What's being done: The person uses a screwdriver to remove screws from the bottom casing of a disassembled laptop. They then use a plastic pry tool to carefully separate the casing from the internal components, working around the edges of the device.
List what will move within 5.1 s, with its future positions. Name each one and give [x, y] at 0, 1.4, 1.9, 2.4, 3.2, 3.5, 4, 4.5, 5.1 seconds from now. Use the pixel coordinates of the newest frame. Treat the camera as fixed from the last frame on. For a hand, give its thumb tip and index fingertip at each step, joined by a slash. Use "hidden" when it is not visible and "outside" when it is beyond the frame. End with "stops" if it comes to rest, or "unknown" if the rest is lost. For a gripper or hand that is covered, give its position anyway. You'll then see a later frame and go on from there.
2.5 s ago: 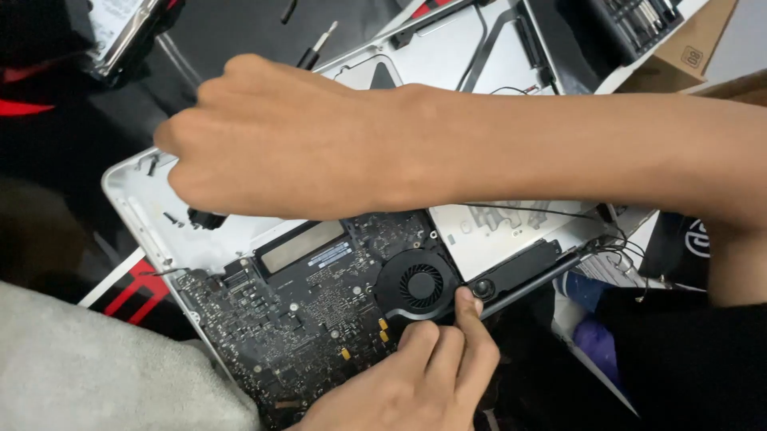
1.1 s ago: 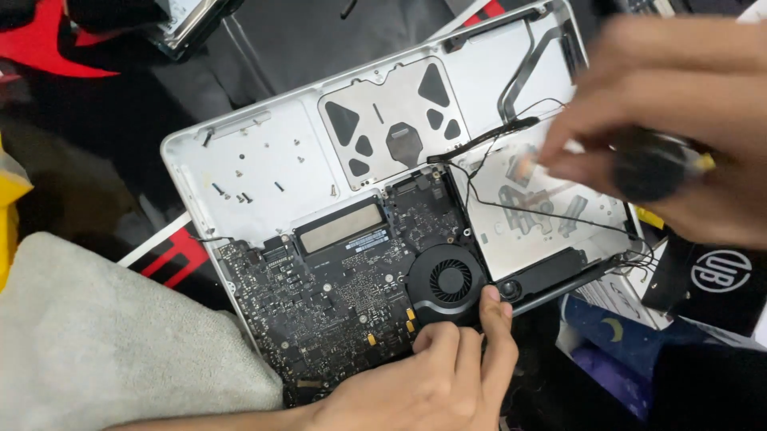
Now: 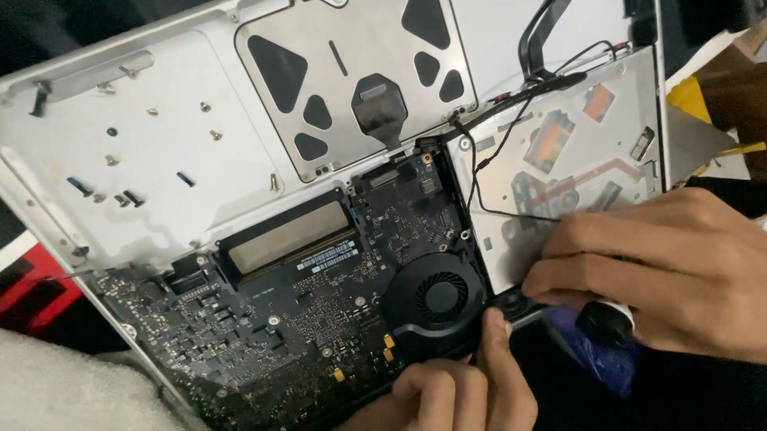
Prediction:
black and white screwdriver: [603, 320] hidden hidden [566, 230] [560, 257] [547, 260] [550, 261] [539, 277] [531, 275]
left hand: [505, 348]/[501, 331] [451, 344]/[461, 350] [426, 373]/[442, 352] [420, 394]/[438, 365] [414, 404]/[448, 355] [411, 408]/[454, 358] [454, 380]/[468, 351] [451, 395]/[475, 345] outside/[488, 350]

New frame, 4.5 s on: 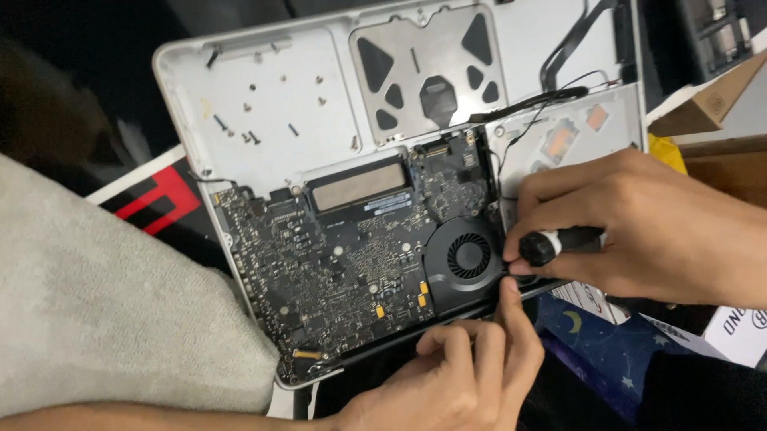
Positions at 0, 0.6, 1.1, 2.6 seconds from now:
black and white screwdriver: [554, 244] [546, 245] [566, 225] outside
left hand: [489, 310]/[505, 282] [534, 356]/[516, 288] [529, 356]/[513, 286] [515, 324]/[527, 279]
right hand: [521, 273]/[507, 262] [541, 269]/[508, 250] [545, 260]/[518, 228] outside

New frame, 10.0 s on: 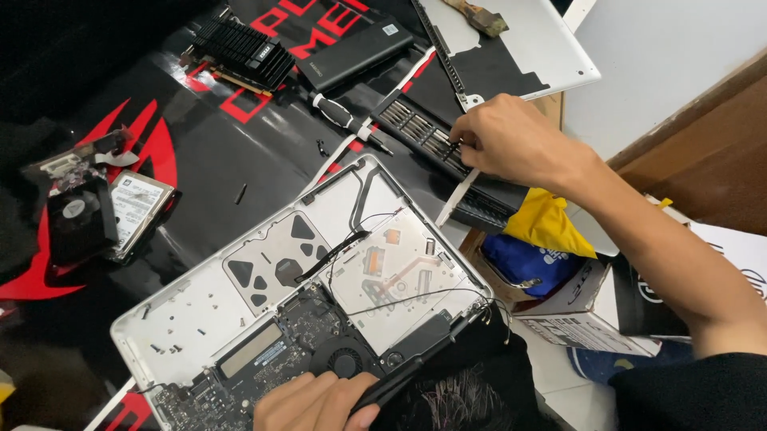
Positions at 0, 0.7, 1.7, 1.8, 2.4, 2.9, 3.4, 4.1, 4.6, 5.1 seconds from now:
slim black precision screwdriver handle: [389, 383] [394, 381] [391, 382] [391, 381] [387, 382] [344, 405] [356, 400] [389, 385] [393, 387] [387, 401]
small metal screwdriver bit: hidden [464, 151] [477, 144] [489, 165] [496, 310] [422, 395] [383, 387] [431, 354] [434, 363] [456, 340]
left hand: [371, 392]/[378, 398] [371, 395]/[378, 398] [368, 401]/[380, 392] [366, 397]/[377, 396] [366, 405]/[376, 382] outside/[357, 422] outside/[368, 391] [360, 427]/[378, 401] [361, 428]/[380, 412] outside/[380, 394]
right hand: [469, 146]/[459, 137] [478, 152]/[459, 147] [486, 144]/[484, 139] [503, 165]/[503, 160] [518, 302]/[500, 298] [443, 413]/[426, 393] [399, 392]/[394, 380] [436, 342]/[437, 339] [434, 354]/[436, 349] outside/[342, 341]

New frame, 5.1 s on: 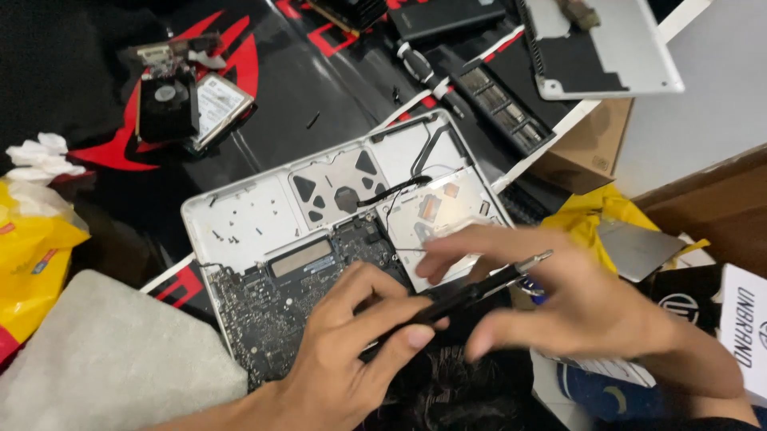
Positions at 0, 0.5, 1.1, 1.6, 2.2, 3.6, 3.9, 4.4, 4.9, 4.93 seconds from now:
slim black precision screwdriver handle: [453, 303] [388, 374] [552, 320] [602, 330] [566, 300] [536, 298] [494, 304] [498, 296] [503, 281] [507, 283]
small metal screwdriver bit: [535, 260] [283, 411] [439, 359] [509, 336] [475, 298] [440, 298] [426, 292] [431, 296] hidden hidden
left hand: [423, 325]/[442, 301] [462, 361]/[476, 345] [511, 345]/[515, 312] [438, 318]/[427, 277] [425, 313]/[410, 290] [423, 315]/[405, 296] stops
right hand: [467, 355]/[423, 241] [497, 342]/[460, 304] [600, 328]/[581, 298] [624, 335]/[575, 331] [564, 309]/[537, 294] [515, 311]/[495, 302] [473, 322]/[501, 322] outside/[451, 313] [531, 337]/[450, 288] [534, 326]/[456, 285]

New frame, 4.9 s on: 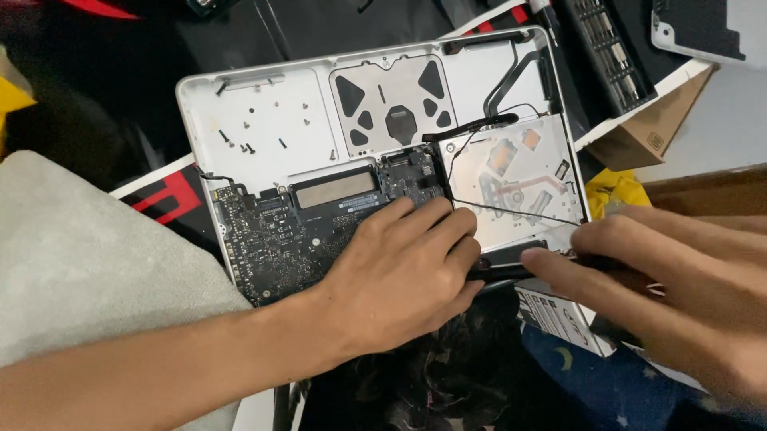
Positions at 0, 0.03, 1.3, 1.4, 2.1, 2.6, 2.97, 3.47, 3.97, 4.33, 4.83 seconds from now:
slim black precision screwdriver handle: [593, 265] [598, 268] [542, 279] [535, 284] [567, 304] [603, 283] [632, 359] [613, 329] [598, 330] [593, 341] [620, 328]
small metal screwdriver bit: hidden hidden [487, 268] [486, 269] [490, 266] [511, 272] [515, 338] [500, 293] [493, 285] [492, 287] [508, 290]
left hand: [478, 283]/[456, 252] [478, 283]/[455, 254] [476, 282]/[458, 253] [477, 281]/[459, 254] [479, 282]/[463, 252] [477, 284]/[463, 254] [474, 274]/[457, 255] [466, 249]/[443, 264] [468, 254]/[448, 261] stops
right hand: [603, 330]/[529, 261] [610, 319]/[538, 260] [615, 343]/[552, 277] [582, 401]/[550, 283] [559, 382]/[545, 291] [637, 324]/[615, 268] [687, 385]/[691, 356] [636, 354]/[635, 330] [602, 326]/[537, 298] [586, 333]/[523, 307] [661, 351]/[629, 309]

